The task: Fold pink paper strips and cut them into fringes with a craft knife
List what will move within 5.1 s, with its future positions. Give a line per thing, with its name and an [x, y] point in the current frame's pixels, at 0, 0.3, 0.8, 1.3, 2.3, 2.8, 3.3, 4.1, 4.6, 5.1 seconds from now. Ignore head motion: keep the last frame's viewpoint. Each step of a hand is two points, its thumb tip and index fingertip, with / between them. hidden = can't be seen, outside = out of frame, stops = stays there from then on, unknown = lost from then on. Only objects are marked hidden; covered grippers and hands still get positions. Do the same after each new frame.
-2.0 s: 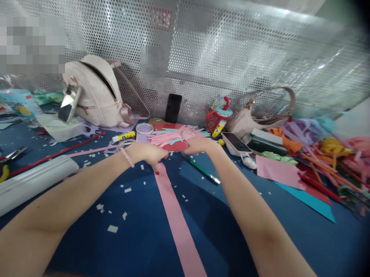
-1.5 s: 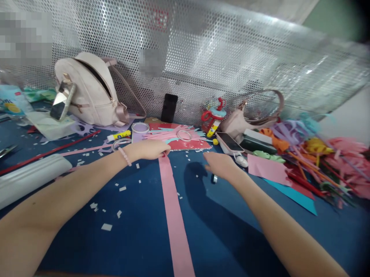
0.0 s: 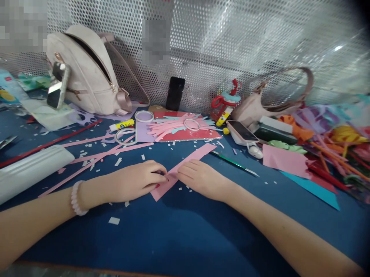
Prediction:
wide pink paper strip: [182, 167] [199, 173] [203, 175] [205, 173] [206, 167] [206, 166] [205, 167] [197, 174] [194, 173] [197, 175]
left hand: [158, 181]/[168, 186] [163, 199]/[155, 195] [157, 189]/[153, 197] [153, 188]/[152, 193] [148, 190]/[146, 192] [149, 189]/[144, 191] stops
right hand: [182, 178]/[175, 177] [188, 184]/[183, 186] [176, 187]/[174, 191] [167, 185]/[171, 188] [156, 190]/[167, 188] [157, 189]/[168, 187] [160, 187]/[165, 188] [163, 199]/[158, 204] [175, 197]/[168, 201] [192, 192]/[183, 193]

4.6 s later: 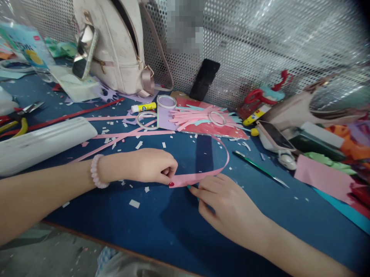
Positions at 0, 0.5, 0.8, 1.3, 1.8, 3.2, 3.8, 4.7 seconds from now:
wide pink paper strip: [216, 172] [219, 174] [223, 175] [221, 176] [219, 176] [220, 178] [212, 181] [211, 178]
left hand: [171, 181]/[166, 180] [171, 181]/[165, 180] [170, 181]/[165, 180] [171, 180]/[165, 180] [172, 181]/[164, 179] [178, 189]/[179, 186] [175, 185]/[171, 181] [170, 186]/[177, 181]
right hand: [202, 194]/[191, 196] [219, 192]/[206, 191] [228, 190]/[213, 189] [247, 189]/[233, 183] [262, 189]/[245, 180] [264, 189]/[245, 178] [275, 184]/[265, 175] [279, 173]/[273, 166]

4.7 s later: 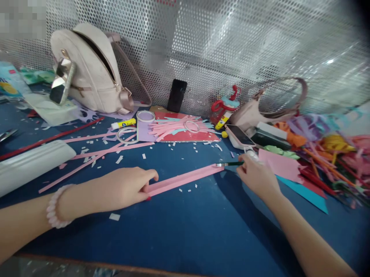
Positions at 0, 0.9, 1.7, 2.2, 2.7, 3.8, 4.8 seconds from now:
wide pink paper strip: [183, 179] [180, 164] [166, 153] stops
green craft knife: [231, 164] [245, 157] [226, 162] [200, 192] [203, 191] stops
left hand: [148, 192]/[155, 187] [153, 181]/[164, 187] [163, 189]/[175, 185] [164, 181]/[172, 167] [168, 186]/[177, 172] [187, 199]/[194, 181] [183, 201]/[193, 186]
right hand: [241, 167]/[237, 162] [239, 160]/[245, 156] [226, 170]/[223, 160] [212, 194]/[198, 189] [213, 196]/[199, 188] [213, 198]/[196, 187] [217, 195]/[200, 189]

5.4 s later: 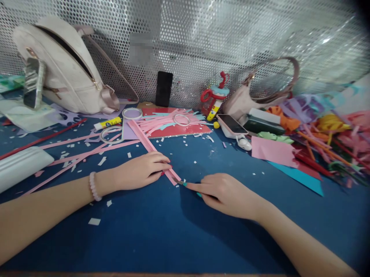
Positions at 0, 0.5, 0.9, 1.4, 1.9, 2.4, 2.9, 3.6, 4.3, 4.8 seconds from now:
wide pink paper strip: [151, 149] [153, 156] [153, 154] [154, 158] [154, 158] [153, 158] [156, 163] stops
green craft knife: [188, 187] [187, 205] [189, 202] [188, 201] [190, 197] [188, 196] [184, 203] [184, 200] [192, 201] [183, 199]
left hand: [163, 172]/[173, 169] [158, 179]/[169, 183] [155, 186]/[167, 183] [156, 241]/[175, 196] [154, 242]/[176, 199] [154, 238]/[176, 198] [157, 212]/[169, 183] [154, 217]/[165, 177] [158, 188]/[165, 178] [158, 197]/[165, 177]
right hand: [201, 192]/[184, 187] [201, 208]/[180, 205] [203, 205]/[183, 203] [201, 204]/[182, 202] [204, 201]/[184, 199] [199, 199]/[181, 195] [195, 206]/[177, 203] [194, 203]/[176, 200] [199, 201]/[177, 196] [193, 203]/[175, 199]

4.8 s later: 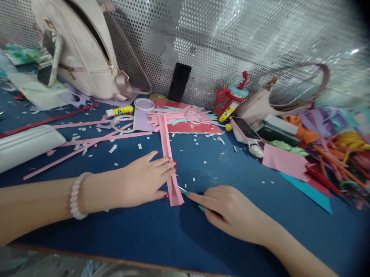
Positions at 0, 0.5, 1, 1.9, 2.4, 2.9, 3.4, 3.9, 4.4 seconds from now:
green craft knife: [193, 197] [192, 196] [189, 192] [187, 187] [186, 190] [185, 189] [186, 184] [191, 184] [201, 182]
left hand: [168, 192]/[176, 173] [166, 210]/[175, 178] [165, 210]/[176, 176] [163, 212]/[175, 183] [163, 213]/[171, 173] [164, 212]/[170, 173] [164, 212]/[171, 174] [161, 217]/[172, 179] [163, 197]/[179, 187]
right hand: [204, 203]/[185, 196] [203, 203]/[185, 194] [199, 198]/[182, 189] [196, 193]/[182, 183] [196, 198]/[180, 188] [194, 197]/[178, 184] [195, 191]/[178, 180] [199, 188]/[184, 177] [206, 185]/[190, 173]

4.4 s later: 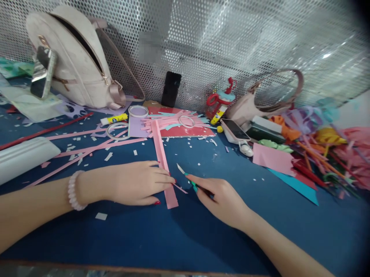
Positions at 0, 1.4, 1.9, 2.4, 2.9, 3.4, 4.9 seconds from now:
wide pink paper strip: [162, 160] [170, 180] [170, 181] [168, 181] stops
green craft knife: [195, 184] [225, 252] [203, 209] [196, 207] [190, 204] [189, 204] [187, 198]
left hand: [159, 201]/[175, 190] [166, 203]/[184, 199] [165, 198]/[183, 199] [162, 201]/[177, 182] [158, 227]/[174, 187] [160, 229]/[177, 195] [156, 231]/[175, 198]
right hand: [199, 186]/[185, 176] [242, 257]/[213, 257] [213, 213]/[191, 208] [202, 209]/[183, 204] [199, 208]/[182, 202] [198, 209]/[182, 201] [195, 202]/[179, 193]

